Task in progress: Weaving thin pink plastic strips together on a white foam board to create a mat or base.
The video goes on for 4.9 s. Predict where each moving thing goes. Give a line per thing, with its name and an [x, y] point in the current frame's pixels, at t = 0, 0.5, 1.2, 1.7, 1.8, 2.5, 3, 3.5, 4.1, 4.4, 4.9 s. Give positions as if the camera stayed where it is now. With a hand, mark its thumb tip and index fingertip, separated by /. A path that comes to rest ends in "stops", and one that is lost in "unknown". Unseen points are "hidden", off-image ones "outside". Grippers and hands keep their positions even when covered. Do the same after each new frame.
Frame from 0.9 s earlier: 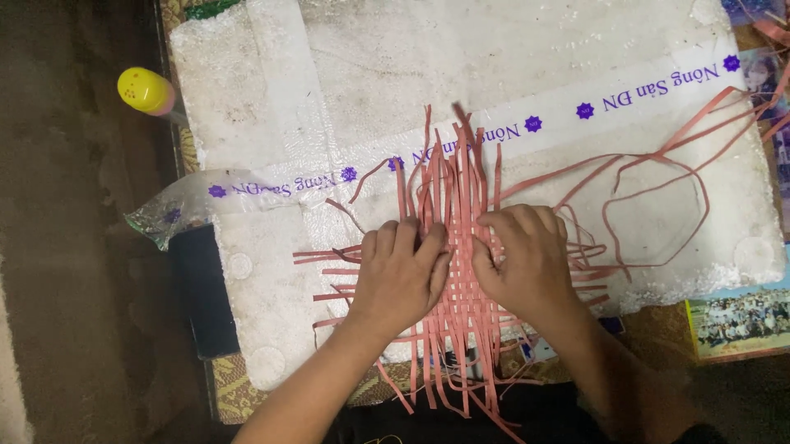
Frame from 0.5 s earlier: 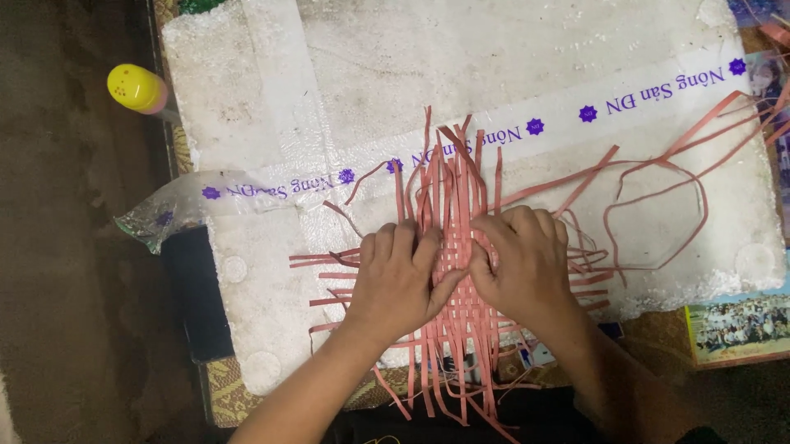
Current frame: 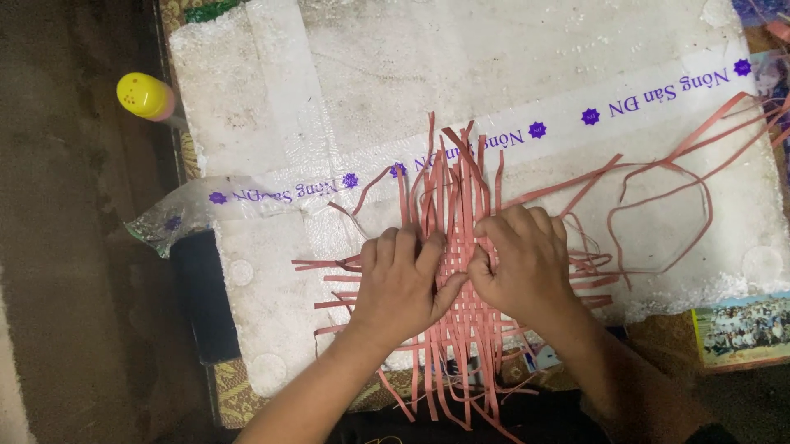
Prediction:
pink woven plastic strip mat: [457, 287] [462, 293] [460, 284] [459, 279] [458, 280] [458, 297] [454, 302] [463, 353] [489, 419] [456, 323] [470, 326]
left hand: [464, 277]/[440, 236] [467, 268]/[464, 243] [483, 278]/[476, 241] [481, 278]/[476, 241] [481, 277]/[475, 241] [483, 287]/[501, 255] [448, 281]/[431, 235] [393, 317]/[381, 299] outside outside [474, 329]/[456, 282]
right hand: [483, 254]/[481, 234] [506, 255]/[499, 236] [514, 250]/[508, 235] [509, 248]/[502, 234] [508, 247]/[501, 234] [532, 411]/[538, 392] [491, 432]/[499, 389] outside/[542, 385] [601, 378]/[574, 347] [539, 282]/[522, 266] [686, 230]/[690, 187]

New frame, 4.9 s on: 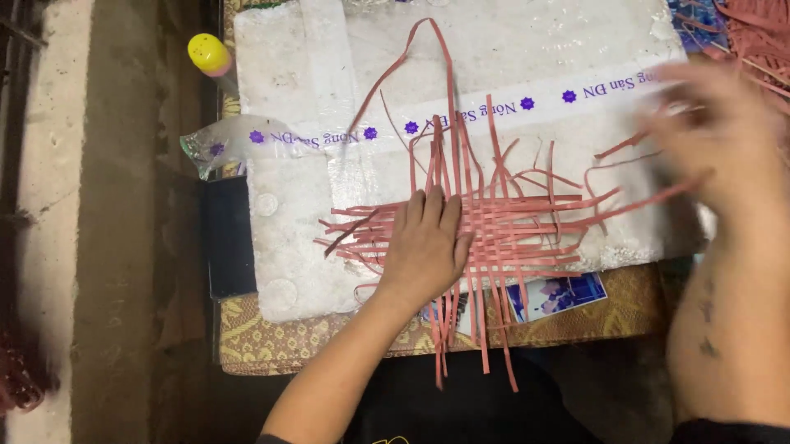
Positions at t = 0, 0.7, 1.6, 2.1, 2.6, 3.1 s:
left hand: [470, 233]/[456, 200] [483, 223]/[471, 190] [486, 220]/[475, 196] [485, 219]/[477, 197] [485, 217]/[485, 199] [489, 225]/[498, 195]
right hand: [630, 123]/[632, 96] [503, 204]/[500, 176] [509, 203]/[502, 191] [507, 213]/[506, 195] [501, 239]/[504, 208] [488, 300]/[509, 254]

